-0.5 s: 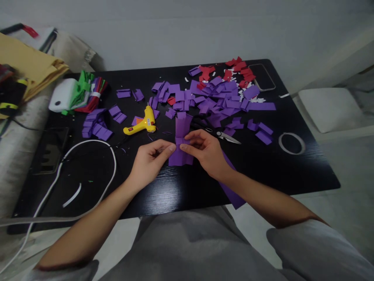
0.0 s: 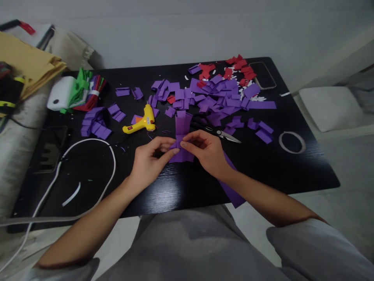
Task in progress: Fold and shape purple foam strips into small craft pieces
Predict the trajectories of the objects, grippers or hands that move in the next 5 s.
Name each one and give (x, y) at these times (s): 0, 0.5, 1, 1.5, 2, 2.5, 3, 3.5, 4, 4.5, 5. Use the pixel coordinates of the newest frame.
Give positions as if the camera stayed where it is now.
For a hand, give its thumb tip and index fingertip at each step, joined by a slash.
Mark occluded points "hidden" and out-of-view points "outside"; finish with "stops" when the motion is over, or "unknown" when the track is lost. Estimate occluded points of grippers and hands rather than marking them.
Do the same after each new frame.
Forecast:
folded purple foam piece: (182, 140) (184, 144) (184, 146) (184, 145) (180, 141) (179, 143) (177, 144) (177, 143) (176, 143) (177, 145) (175, 147)
left hand: (179, 151)/(175, 143) (178, 151)/(175, 145) (181, 152)/(176, 140) (181, 149)/(174, 145) (177, 146)/(171, 141) (182, 148)/(175, 148) (179, 147)/(175, 150) (180, 148)/(178, 151) (179, 145)/(176, 148) (180, 144)/(175, 150) (176, 144)/(174, 146)
right hand: (178, 144)/(184, 141) (179, 142)/(186, 139) (180, 141)/(186, 141) (179, 141)/(187, 141) (178, 142)/(194, 139) (178, 144)/(191, 143) (176, 150)/(186, 143) (177, 147)/(187, 140) (176, 147)/(181, 142) (177, 144)/(178, 146) (177, 144)/(177, 146)

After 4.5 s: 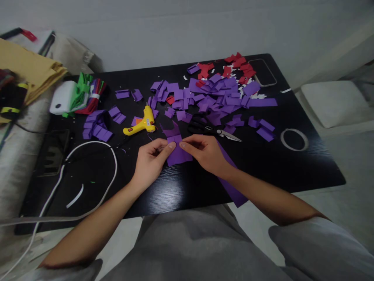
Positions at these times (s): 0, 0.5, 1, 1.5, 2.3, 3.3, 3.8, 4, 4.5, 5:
folded purple foam piece: (176, 145) (174, 147) (170, 148) (174, 150) (174, 151) (172, 151) (171, 143) (169, 139) (176, 141) (175, 145)
left hand: (179, 145)/(175, 150) (176, 145)/(174, 146) (176, 144)/(171, 144) (179, 146)/(174, 147) (175, 143)/(170, 152) (177, 149)/(174, 147) (168, 146)/(172, 147) (165, 147)/(173, 150) (167, 142)/(167, 138) (174, 147)/(170, 138)
right hand: (177, 144)/(178, 146) (177, 144)/(177, 146) (179, 145)/(179, 149) (174, 148)/(179, 148) (175, 145)/(180, 153) (175, 150)/(175, 151) (183, 141)/(183, 135) (186, 131)/(185, 136) (178, 145)/(181, 143) (179, 145)/(179, 144)

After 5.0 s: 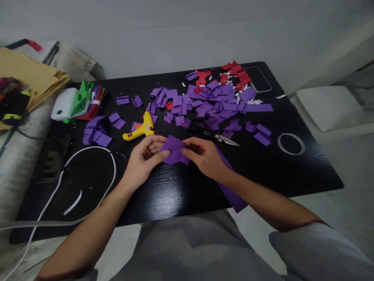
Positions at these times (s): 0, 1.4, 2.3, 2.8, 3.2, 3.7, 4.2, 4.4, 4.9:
folded purple foam piece: (174, 151) (173, 160) (179, 144) (175, 148) (177, 150) (178, 153) (176, 157) (176, 157) (175, 160)
left hand: (173, 153)/(169, 143) (173, 151)/(170, 153) (174, 153)/(168, 144) (177, 158)/(171, 145) (179, 162)/(173, 147) (176, 164)/(173, 150) (171, 153)/(171, 152) (169, 154)/(172, 154) (175, 155)/(174, 155)
right hand: (178, 150)/(177, 149) (176, 156)/(179, 150) (178, 153)/(182, 143) (175, 158)/(178, 149) (174, 161)/(176, 148) (175, 155)/(177, 149) (181, 153)/(177, 150) (177, 151)/(177, 151) (175, 154)/(176, 155)

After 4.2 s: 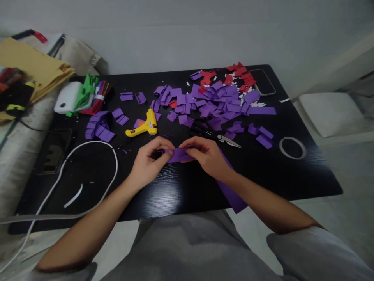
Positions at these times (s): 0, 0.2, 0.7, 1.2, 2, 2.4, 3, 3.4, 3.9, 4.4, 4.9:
folded purple foam piece: (179, 155) (178, 156) (177, 158) (177, 156) (177, 149) (180, 156) (178, 153) (178, 153) (178, 151) (178, 151) (179, 147)
right hand: (184, 151)/(180, 148) (180, 149)/(180, 149) (177, 152)/(179, 153) (178, 149)/(183, 151) (177, 154)/(182, 146) (182, 151)/(181, 149) (178, 154)/(184, 147) (178, 153)/(178, 148) (178, 153)/(179, 153) (180, 149)/(180, 151) (187, 135)/(190, 136)

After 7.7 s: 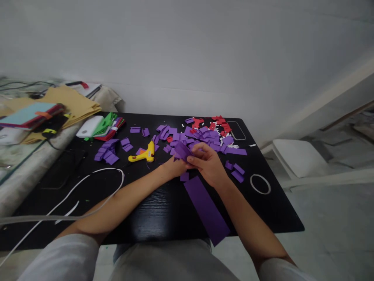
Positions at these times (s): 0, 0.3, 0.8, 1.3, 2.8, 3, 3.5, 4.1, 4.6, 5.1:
folded purple foam piece: (183, 151) (186, 131) (195, 117) (200, 124) (184, 133) (184, 133) (190, 132) stops
black-handled scissors: (193, 161) (191, 159) (156, 112) (160, 115) (160, 114) (163, 116) (165, 122) (162, 140) (166, 142) (166, 140)
right hand: (187, 157)/(194, 152) (192, 137)/(195, 135) (198, 122)/(201, 119) (195, 131)/(206, 111) (181, 137)/(188, 122) (181, 136)/(185, 129) (186, 134)/(189, 128) (188, 135)/(194, 129) (188, 138)/(196, 133) (189, 138)/(197, 132)

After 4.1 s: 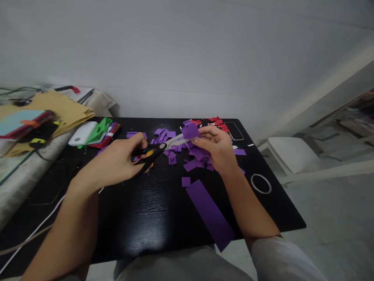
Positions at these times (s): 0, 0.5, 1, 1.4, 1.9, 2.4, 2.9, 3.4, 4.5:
folded purple foam piece: (191, 133) (191, 138) (191, 136) (190, 136) (193, 142) (188, 142) stops
black-handled scissors: (162, 146) (165, 148) (166, 146) (166, 146) (159, 131) (170, 134) (165, 146) stops
left hand: (150, 160)/(145, 154) (153, 156)/(149, 149) (151, 154)/(150, 149) (152, 155)/(147, 151) (160, 150)/(145, 146) (166, 152)/(155, 147) (149, 155)/(146, 148) (150, 155)/(146, 148) (149, 157)/(147, 151)

